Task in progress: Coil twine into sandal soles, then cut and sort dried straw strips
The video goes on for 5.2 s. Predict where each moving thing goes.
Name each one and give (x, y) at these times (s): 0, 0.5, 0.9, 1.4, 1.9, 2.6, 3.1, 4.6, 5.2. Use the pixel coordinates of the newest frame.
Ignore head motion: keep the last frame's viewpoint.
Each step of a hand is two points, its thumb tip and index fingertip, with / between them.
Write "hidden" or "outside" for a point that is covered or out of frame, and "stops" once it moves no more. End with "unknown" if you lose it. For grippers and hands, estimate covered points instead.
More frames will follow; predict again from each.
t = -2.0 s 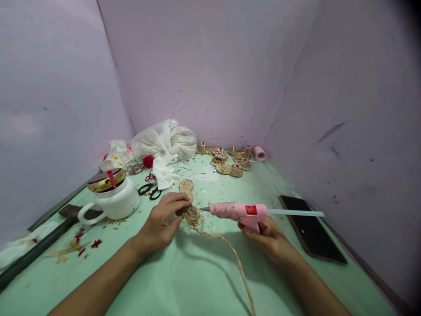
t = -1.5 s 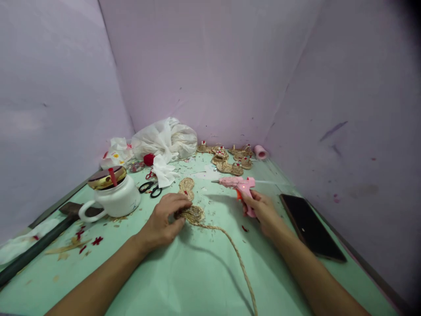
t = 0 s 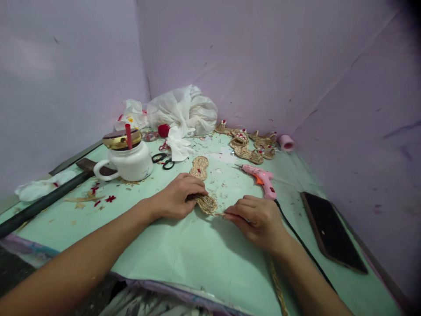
long twine strand: (271, 265) (276, 273) (277, 275) (277, 279) (280, 277) (285, 281) (285, 279) (282, 279) (284, 272)
left hand: (194, 200)/(208, 198) (193, 202)/(209, 204) (195, 202)/(209, 204) (195, 202)/(208, 205) (196, 201)/(212, 207) (199, 195)/(203, 195) (206, 199)/(201, 199) (211, 207)/(210, 203) (209, 212)/(213, 199)
right hand: (226, 214)/(225, 216) (223, 214)/(222, 216) (224, 212)/(221, 214) (222, 207)/(218, 207) (218, 209)/(221, 206) (217, 212)/(220, 210) (216, 214)/(218, 212) (216, 212)/(219, 212) (220, 214)/(221, 213)

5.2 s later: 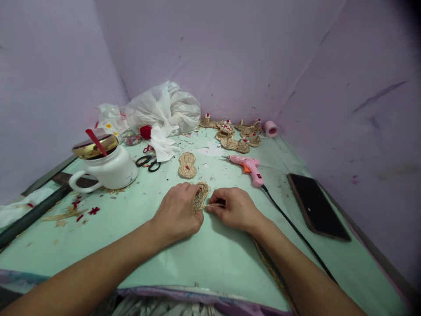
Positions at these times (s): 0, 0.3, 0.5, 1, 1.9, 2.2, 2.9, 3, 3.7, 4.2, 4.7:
pink hot glue gun: (249, 165) (249, 165) (248, 164) (245, 167) (238, 178) (234, 181) (238, 178) (236, 179) (240, 175) (241, 173) (243, 172)
coiled twine sandal sole: (200, 197) (199, 195) (197, 193) (182, 172) stops
long twine strand: (263, 257) (228, 213) stops
left hand: (198, 209)/(201, 195) (195, 208)/(200, 190) (193, 206)/(197, 187) (178, 186)/(179, 171) (177, 187)/(177, 172) (177, 188)/(178, 172) (177, 188)/(179, 172) (177, 188)/(179, 173) (178, 188)/(179, 172) stops
right hand: (210, 209)/(210, 208) (242, 171)/(244, 172) (249, 166)/(255, 169) (245, 177)/(251, 185) (235, 198)/(232, 198) (233, 200)/(232, 203) (234, 198)/(234, 200) (233, 198)/(233, 200) (236, 194)/(234, 196) (237, 193)/(234, 196) (238, 192)/(237, 194)

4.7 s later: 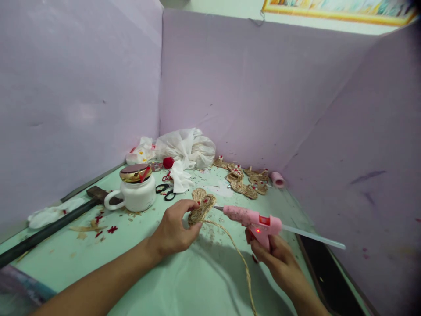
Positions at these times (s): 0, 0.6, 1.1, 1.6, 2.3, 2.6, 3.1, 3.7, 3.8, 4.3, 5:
pink hot glue gun: (255, 221) (257, 218) (258, 218) (263, 203) (266, 212) stops
coiled twine sandal sole: (202, 209) (203, 209) (204, 210) (204, 223) (208, 235) (207, 236) (209, 239) stops
long twine strand: (243, 259) (243, 259) (243, 259) (243, 259) (260, 299) outside outside outside outside outside outside
left hand: (198, 222)/(199, 208) (197, 221)/(200, 208) (197, 222)/(201, 209) (197, 234)/(204, 225) (199, 244)/(207, 235) (199, 244)/(206, 238) (201, 245)/(206, 243) (208, 247)/(205, 242) (208, 247)/(206, 240) (204, 239)/(202, 246) (209, 248)/(201, 246)
right hand: (250, 240)/(248, 242) (252, 237)/(251, 239) (251, 236)/(252, 237) (260, 210)/(261, 216) (223, 244)/(223, 269) (227, 250)/(225, 256) (221, 247)/(227, 254) (221, 246)/(227, 255) (221, 246)/(228, 255) (221, 251)/(222, 255) (219, 247)/(226, 257)

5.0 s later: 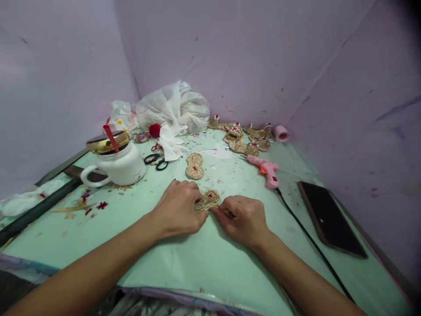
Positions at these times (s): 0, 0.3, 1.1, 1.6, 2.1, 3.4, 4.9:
long twine strand: (284, 292) (285, 293) (290, 273) (287, 272) (284, 271) (275, 291) hidden
left hand: (206, 210)/(198, 209) (202, 208)/(201, 202) (201, 208)/(205, 199) (200, 208)/(204, 200) (200, 208)/(206, 200) (190, 186)/(190, 180) (200, 208)/(205, 200)
right hand: (217, 207)/(225, 215) (217, 208)/(224, 216) (227, 203)/(227, 204) (226, 199)/(225, 198) (226, 196)/(222, 196) (211, 206)/(208, 209) (213, 205)/(206, 203)

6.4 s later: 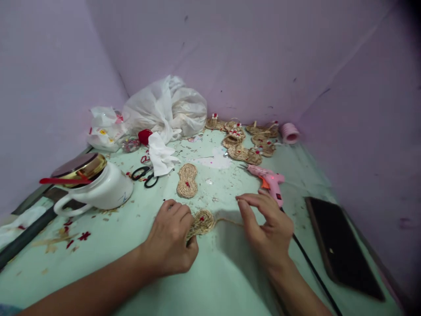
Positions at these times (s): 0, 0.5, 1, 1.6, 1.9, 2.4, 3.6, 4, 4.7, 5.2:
pink hot glue gun: (269, 179) (270, 179) (269, 187) (276, 203) (264, 212) (263, 216) (266, 211) (264, 211) (260, 208) (264, 184)
coiled twine sandal sole: (200, 224) (197, 239) (189, 225) (186, 216) (185, 215) (185, 216) (188, 222) (189, 224) (196, 231) (191, 230)
left hand: (192, 234)/(194, 231) (184, 246)/(193, 238) (175, 231)/(183, 227) (173, 223)/(181, 216) (173, 222)/(179, 215) (173, 223)/(180, 216) (174, 227)/(184, 220) (174, 228)/(185, 223) (177, 233)/(191, 232) (178, 234)/(190, 225)
right hand: (244, 204)/(239, 204) (270, 186)/(276, 185) (267, 199)/(273, 204) (282, 248)/(266, 224) (291, 239)/(257, 242) (287, 247)/(261, 245) (290, 242)/(265, 240) (289, 243)/(271, 244) (282, 236)/(262, 241) (269, 190)/(270, 202)

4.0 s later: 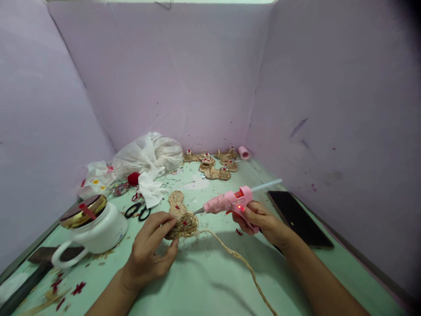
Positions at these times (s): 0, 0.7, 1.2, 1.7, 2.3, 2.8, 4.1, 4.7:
pink hot glue gun: (232, 203) (230, 203) (235, 191) (237, 194) stops
coiled twine sandal sole: (183, 226) (189, 230) (186, 235) (183, 238) (185, 244) (187, 242) (189, 238) (190, 244)
long twine strand: (245, 261) (245, 261) (245, 261) (203, 243) (243, 267) (243, 258) (227, 236) (195, 222)
left hand: (172, 236)/(179, 222) (175, 240)/(184, 227) (176, 243)/(184, 229) (174, 246)/(184, 231) (174, 250)/(187, 239) (177, 247)/(190, 242) (179, 244)/(198, 223) (178, 247)/(196, 221)
right hand: (240, 209)/(240, 222) (237, 207)/(235, 222) (237, 192)/(241, 201) (210, 249)/(212, 257) (210, 243)/(210, 247) (209, 233)/(205, 235) (198, 228)/(198, 231) (206, 232)/(204, 237)

